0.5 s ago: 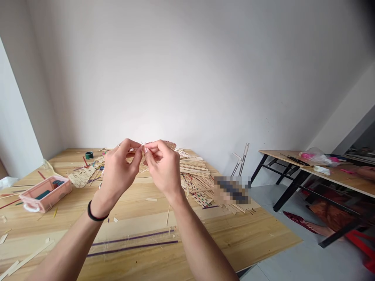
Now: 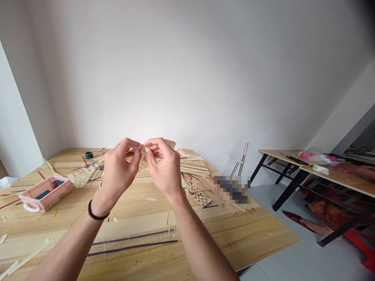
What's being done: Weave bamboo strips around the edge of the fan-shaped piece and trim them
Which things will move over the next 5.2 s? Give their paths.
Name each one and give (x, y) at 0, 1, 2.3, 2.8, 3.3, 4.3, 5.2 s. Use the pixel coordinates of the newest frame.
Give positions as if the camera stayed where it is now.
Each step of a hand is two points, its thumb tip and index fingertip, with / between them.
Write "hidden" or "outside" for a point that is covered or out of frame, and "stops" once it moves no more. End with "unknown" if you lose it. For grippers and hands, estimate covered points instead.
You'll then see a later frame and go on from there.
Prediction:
woven bamboo fan with pink edging: (142, 156) (145, 166) (144, 166) (142, 166) (140, 168) (145, 176) (143, 177)
thin sewing needle: (144, 145) (148, 145) (148, 144) (147, 144) (152, 146) (169, 137) (162, 138)
left hand: (140, 147)/(139, 150) (149, 152)/(147, 151) (148, 155)/(146, 153) (148, 154)/(144, 156) (149, 155)/(147, 158) stops
right hand: (148, 149)/(144, 148) (150, 148)/(148, 147) (149, 149)/(147, 150) (150, 151)/(145, 151) (150, 149)/(149, 156) (170, 134)/(168, 140) (161, 141)/(160, 143)

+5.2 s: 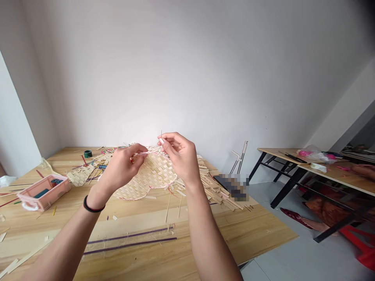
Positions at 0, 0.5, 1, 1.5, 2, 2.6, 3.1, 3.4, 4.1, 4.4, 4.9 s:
woven bamboo fan with pink edging: (142, 176) (144, 175) (140, 168) (139, 170) (138, 170) (137, 167) (137, 164) (136, 166) (135, 158) (137, 161) (143, 175)
thin sewing needle: (161, 136) (158, 138) (146, 149) (146, 150) (146, 150) (141, 147) (139, 147) (139, 146) (151, 147) (155, 143) (164, 140)
left hand: (147, 154)/(148, 156) (147, 158)/(149, 160) (139, 153)/(141, 153) (139, 153)/(141, 154) (139, 152)/(140, 153) (138, 149)/(138, 151) (136, 146)/(137, 148) (137, 147)/(140, 148) (146, 154)/(148, 157) (148, 157)/(150, 158) (153, 164)/(155, 169)
right hand: (160, 139)/(159, 141) (158, 141)/(159, 139) (151, 152)/(146, 154) (151, 153)/(146, 154) (151, 152)/(146, 153) (145, 150)/(143, 152) (141, 149)/(140, 150) (141, 148)/(140, 151) (151, 147)/(150, 153) (154, 142)/(153, 148) (163, 137)/(161, 143)

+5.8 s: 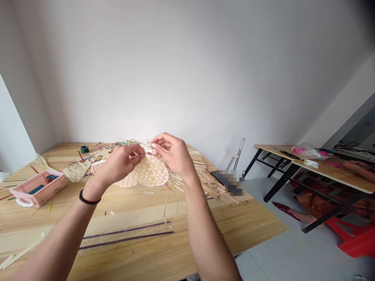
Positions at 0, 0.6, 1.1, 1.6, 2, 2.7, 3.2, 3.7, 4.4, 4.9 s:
woven bamboo fan with pink edging: (136, 172) (135, 173) (136, 174) (135, 178) (133, 175) (130, 159) (131, 154) (135, 158) (137, 160) (138, 162)
thin sewing needle: (149, 143) (147, 147) (147, 151) (145, 153) (144, 151) (142, 149) (141, 147) (143, 143) (149, 149) (153, 142)
left hand: (144, 155)/(144, 157) (141, 152)/(143, 156) (142, 153)/(145, 156) (142, 154)/(144, 158) (138, 152)/(141, 154) (134, 147)/(137, 150) (135, 142)/(137, 145) (137, 144)/(140, 147) (146, 151)/(148, 156) (146, 154)/(150, 159)
right hand: (151, 144)/(152, 144) (149, 147)/(149, 148) (149, 153)/(153, 152) (148, 155)/(153, 154) (148, 152)/(148, 154) (142, 147)/(140, 153) (145, 151)/(143, 143) (140, 150)/(142, 140) (146, 148)/(148, 151) (150, 139)/(152, 143)

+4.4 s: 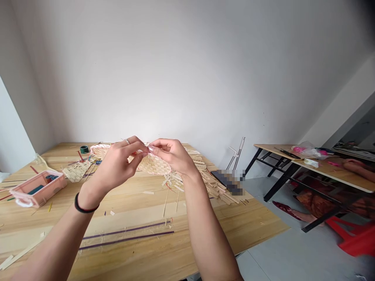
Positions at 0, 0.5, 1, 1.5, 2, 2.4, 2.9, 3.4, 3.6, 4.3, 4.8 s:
woven bamboo fan with pink edging: (136, 160) (137, 162) (140, 167) (140, 169) (146, 183) (148, 188) (153, 200) (151, 209) (145, 212) (149, 211) (139, 219)
thin sewing needle: (149, 149) (153, 142) (153, 143) (150, 145) (148, 156) (148, 156) (146, 173) (143, 176) (142, 176) (138, 176) (137, 179)
left hand: (145, 151)/(148, 156) (145, 154)/(150, 159) (146, 153)/(150, 158) (148, 155)/(150, 159) (146, 161)/(149, 168) (144, 166)/(148, 174) (144, 178)/(144, 183) (141, 178)/(139, 185) (141, 181)/(139, 184) (138, 184)/(134, 188) (138, 189)/(131, 190)
right hand: (146, 148)/(147, 151) (150, 138)/(152, 143) (152, 141)/(154, 144) (150, 144)/(153, 144) (149, 157)/(150, 160) (148, 161)/(148, 159) (151, 174)/(149, 179) (145, 170)/(146, 183) (144, 171)/(145, 183) (141, 169)/(141, 181) (139, 174)/(140, 187)

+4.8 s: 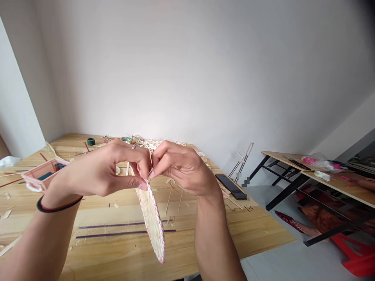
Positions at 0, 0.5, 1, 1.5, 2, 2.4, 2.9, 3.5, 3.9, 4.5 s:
woven bamboo fan with pink edging: (151, 214) (144, 215) (143, 212) (144, 202) (144, 179) (136, 166) (134, 138) (146, 150) (145, 173) (143, 173)
thin sewing needle: (150, 173) (149, 174) (149, 175) (146, 166) (147, 150) (147, 149) (157, 143) (159, 142) (161, 142) (189, 128)
left hand: (150, 183)/(143, 184) (148, 181)/(144, 183) (147, 177)/(145, 181) (147, 167)/(146, 172) (147, 150)/(145, 154) (144, 150)/(144, 154) (147, 142)/(144, 146) (154, 153)/(155, 158) (157, 156)/(156, 158) (146, 141)/(144, 144)
right hand: (152, 169)/(153, 182) (153, 168)/(151, 182) (153, 170)/(150, 182) (151, 166)/(146, 168) (152, 160)/(147, 156) (149, 150)/(151, 154) (159, 142)/(162, 143) (159, 138)/(163, 142) (162, 137)/(166, 142) (191, 128)/(189, 126)

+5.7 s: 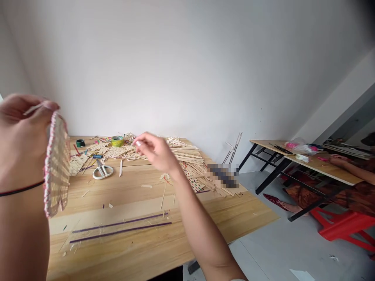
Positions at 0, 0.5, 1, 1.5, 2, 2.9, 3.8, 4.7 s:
woven bamboo fan with pink edging: (57, 164) (93, 166) (107, 166) (119, 166) (111, 180) stops
white-handled scissors: (102, 169) (124, 164) (142, 160) (157, 156) (151, 188) (132, 199) (129, 199) (127, 200)
left hand: (65, 106)/(57, 108) (89, 120)/(86, 127) (97, 123)/(94, 128) (127, 151)/(125, 155) (119, 195)/(117, 197) stops

